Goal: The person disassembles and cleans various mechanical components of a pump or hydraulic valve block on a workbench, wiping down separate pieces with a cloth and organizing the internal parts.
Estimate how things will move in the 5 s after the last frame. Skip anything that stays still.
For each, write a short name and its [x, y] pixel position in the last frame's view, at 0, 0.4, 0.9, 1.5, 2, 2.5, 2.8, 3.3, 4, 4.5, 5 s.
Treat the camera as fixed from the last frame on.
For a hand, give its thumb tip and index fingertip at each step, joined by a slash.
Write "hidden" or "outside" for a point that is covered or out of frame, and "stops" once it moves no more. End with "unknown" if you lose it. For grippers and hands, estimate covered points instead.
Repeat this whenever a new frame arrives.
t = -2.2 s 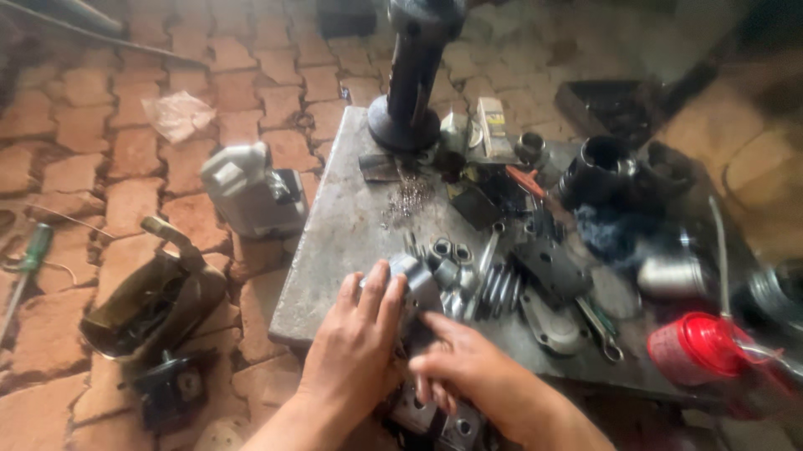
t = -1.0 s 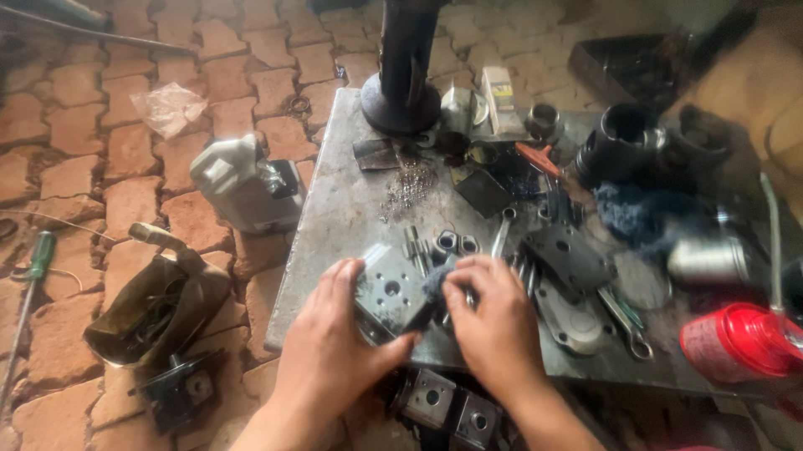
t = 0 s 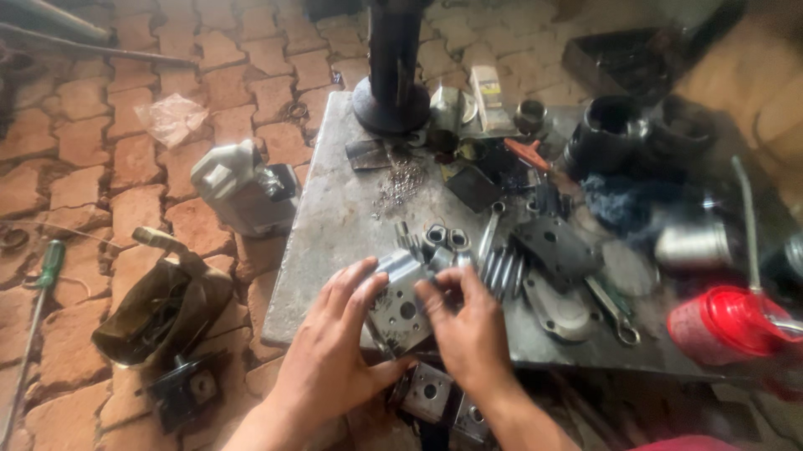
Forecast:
metal gear pump housing: [400, 307] [388, 311] [357, 292] [366, 282] [363, 284] [365, 284] [365, 283] [367, 281] [374, 272] [376, 275] [377, 287]
small blue rag: [444, 288] [423, 304] [378, 307] [409, 249] [396, 278] [377, 236] [384, 262] [408, 331] [449, 257] [456, 269] [446, 274]
black rubber seal ring: hidden hidden [365, 284] [376, 273] [377, 272] [380, 270] [382, 270] [384, 267] [385, 269] [382, 274] [382, 279]
left hand: [406, 362]/[380, 273] [391, 357]/[369, 276] [370, 342]/[318, 258] [395, 329]/[330, 252] [395, 323]/[334, 253] [399, 323]/[338, 255] [402, 322]/[334, 250] [386, 321]/[325, 246] [410, 307]/[389, 285] [405, 316]/[378, 291] [369, 299]/[361, 304]
right hand: [419, 287]/[430, 292] [403, 305]/[403, 293] [387, 314]/[380, 302] [434, 260]/[415, 247] [430, 285]/[410, 271] [403, 239]/[385, 238] [412, 247]/[388, 236] [448, 335]/[424, 331] [484, 270]/[466, 256] [490, 278]/[471, 265] [478, 281]/[460, 268]

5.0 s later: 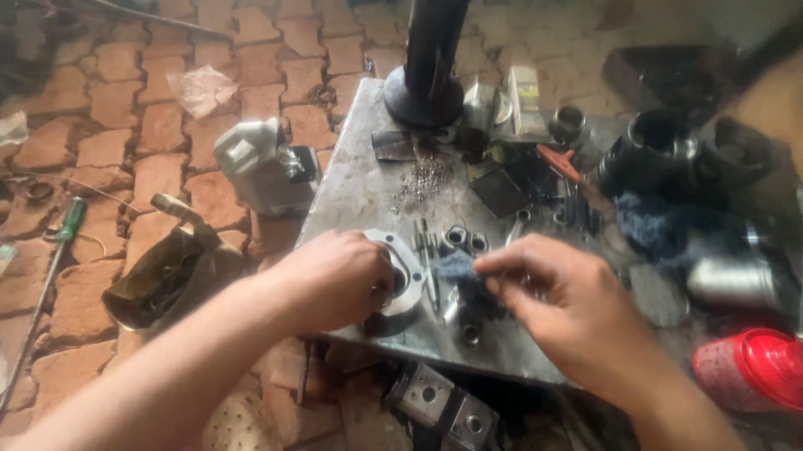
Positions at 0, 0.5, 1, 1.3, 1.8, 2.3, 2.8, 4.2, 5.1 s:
metal gear pump housing: [391, 283] [402, 302] [403, 284] [392, 280] [379, 270] [390, 279] [390, 279] [386, 273] [376, 286]
small blue rag: [464, 278] [471, 272] [483, 268] [498, 262] [614, 230] [648, 231] [568, 217] [396, 269] [377, 262]
black rubber seal ring: [395, 274] [400, 291] [404, 309] [385, 308] hidden hidden hidden [632, 288] [632, 288]
left hand: [380, 293]/[371, 298] [379, 300]/[365, 294] [386, 312]/[380, 300] [384, 345]/[372, 310] [363, 322]/[358, 297] [504, 336]/[514, 319] [396, 292]/[383, 200] [417, 333]/[356, 207] [406, 331]/[362, 204]
right hand: [496, 289]/[480, 273] [508, 286]/[493, 268] [515, 282]/[496, 259] [535, 276]/[517, 253] [655, 239]/[645, 208] [700, 228]/[696, 204] [601, 234]/[592, 211] [419, 262]/[399, 249] [379, 255]/[380, 251]

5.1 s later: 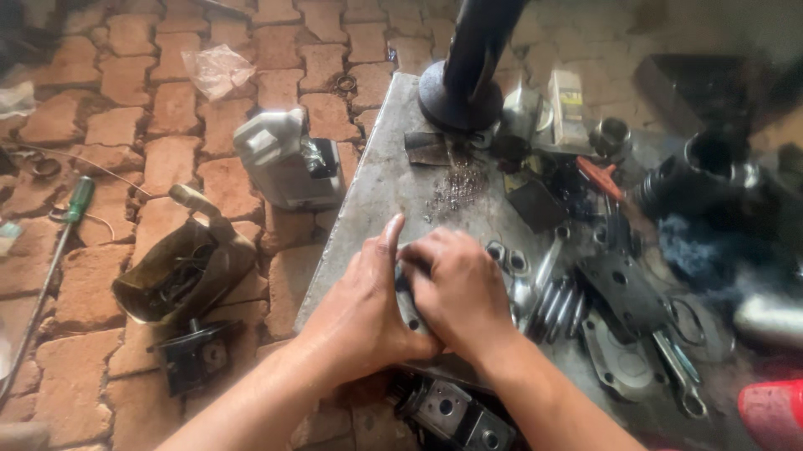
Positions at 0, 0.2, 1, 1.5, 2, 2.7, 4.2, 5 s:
metal gear pump housing: [409, 301] [412, 284] [425, 288] [432, 292] [433, 293] [433, 289] [429, 288] [421, 293]
small blue rag: [404, 271] [410, 275] [456, 326] [466, 283] [460, 287] [468, 307] [436, 316] [419, 255]
left hand: [433, 346]/[392, 209] [428, 344]/[393, 209] [443, 349]/[395, 214] [446, 351]/[404, 214] [447, 348]/[406, 215] [446, 350]/[407, 216] [445, 355]/[404, 212] [433, 348]/[391, 209]
right hand: [408, 264]/[408, 259] [419, 300]/[409, 291] [473, 327]/[444, 311] [472, 325]/[463, 306] [464, 294]/[455, 287] [474, 337]/[457, 315] [446, 316]/[444, 311] [426, 240]/[427, 233]

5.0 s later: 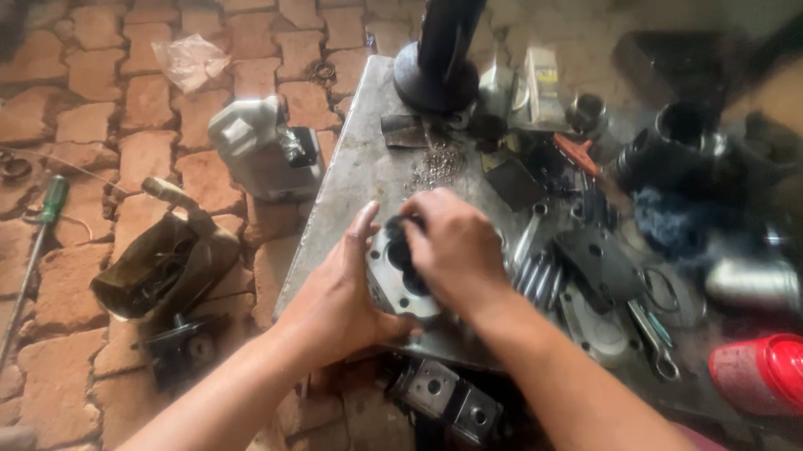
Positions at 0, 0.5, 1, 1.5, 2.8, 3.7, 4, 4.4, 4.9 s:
metal gear pump housing: [400, 273] [417, 275] [405, 260] [395, 285] [382, 288] [393, 279] [380, 259] [373, 263] [369, 261]
small blue rag: [400, 238] [488, 256] [517, 250] [412, 272] [381, 258] [467, 284] [423, 261] [416, 292] [405, 294]
left hand: [416, 328]/[369, 192] [426, 332]/[422, 214] [446, 288]/[401, 291] [385, 223]/[396, 265] [355, 206]/[381, 251] [360, 208]/[381, 238] [328, 179]/[352, 190] [317, 180]/[344, 194] [323, 190]/[341, 200]
right hand: [406, 223]/[407, 216] [512, 223]/[500, 219] [543, 219]/[532, 211] [439, 289]/[428, 264] [379, 268]/[378, 252] [497, 258]/[489, 268] [433, 323]/[424, 282] [437, 305]/[434, 293] [435, 348]/[429, 305]

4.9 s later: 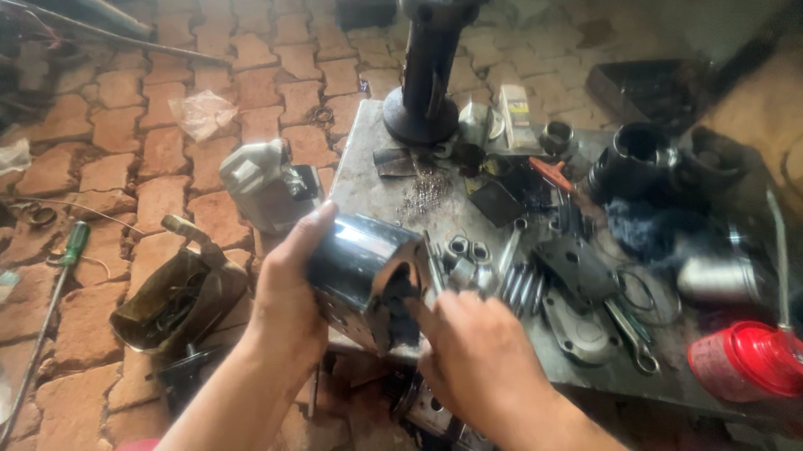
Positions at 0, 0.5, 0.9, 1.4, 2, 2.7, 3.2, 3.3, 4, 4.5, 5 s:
metal gear pump housing: [365, 278] [370, 288] [357, 280] [381, 289] [360, 279] [368, 278] [406, 298] [413, 304] [439, 251] [400, 246] [427, 293]
small blue rag: [401, 309] [381, 337] [404, 309] [402, 319] [385, 299] [396, 299] [359, 293] [372, 286] [420, 210] [497, 236] [487, 277]
left hand: [322, 216]/[338, 226] [331, 208]/[356, 222] [300, 196]/[332, 205] [338, 210]/[363, 225] [298, 198]/[332, 222] [312, 205]/[339, 207] [319, 186]/[340, 199] [342, 243]/[346, 208] [399, 264]/[415, 198] [440, 316]/[331, 183] [443, 361]/[424, 233]
right hand: [432, 359]/[424, 319] [384, 372]/[385, 372] [415, 317]/[425, 321] [403, 370]/[412, 357] [396, 364]/[388, 335] [385, 352]/[402, 324] [410, 340]/[413, 367] [440, 332]/[426, 363] [466, 327]/[431, 302] [530, 260]/[498, 247] [460, 302]/[467, 257]

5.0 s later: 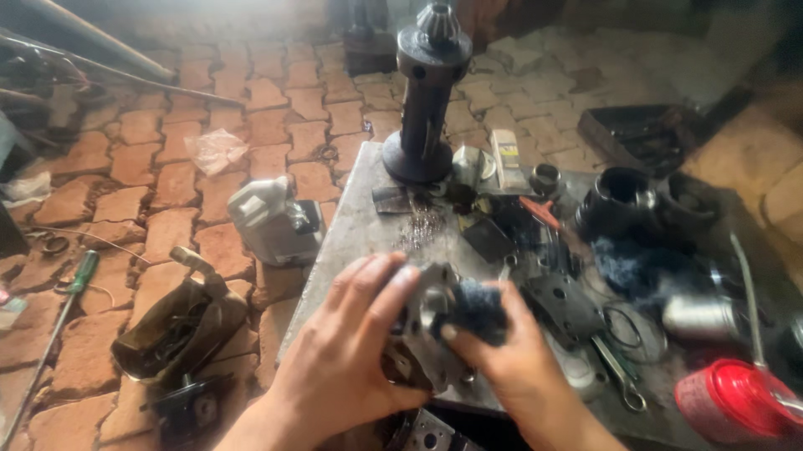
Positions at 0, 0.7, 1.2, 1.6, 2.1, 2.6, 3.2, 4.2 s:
metal gear pump housing: [417, 326] [421, 293] [400, 280] [366, 264] [386, 289] [402, 305] [412, 312] [391, 305]
small blue rag: [477, 312] [473, 307] [454, 304] [480, 300] [444, 295] [451, 305] hidden [443, 305]
left hand: [433, 394]/[412, 269] [447, 372]/[394, 283] [440, 350]/[364, 279] [371, 329]/[337, 265] [388, 351]/[360, 276] [403, 358]/[376, 294] [418, 370]/[384, 296] [401, 341]/[371, 290]
right hand: [451, 335]/[458, 292] [441, 312]/[431, 313] [432, 313]/[422, 321] [465, 299]/[453, 312] [431, 315]/[460, 308] [409, 314]/[450, 249] [426, 303]/[436, 273] [424, 321]/[413, 306]

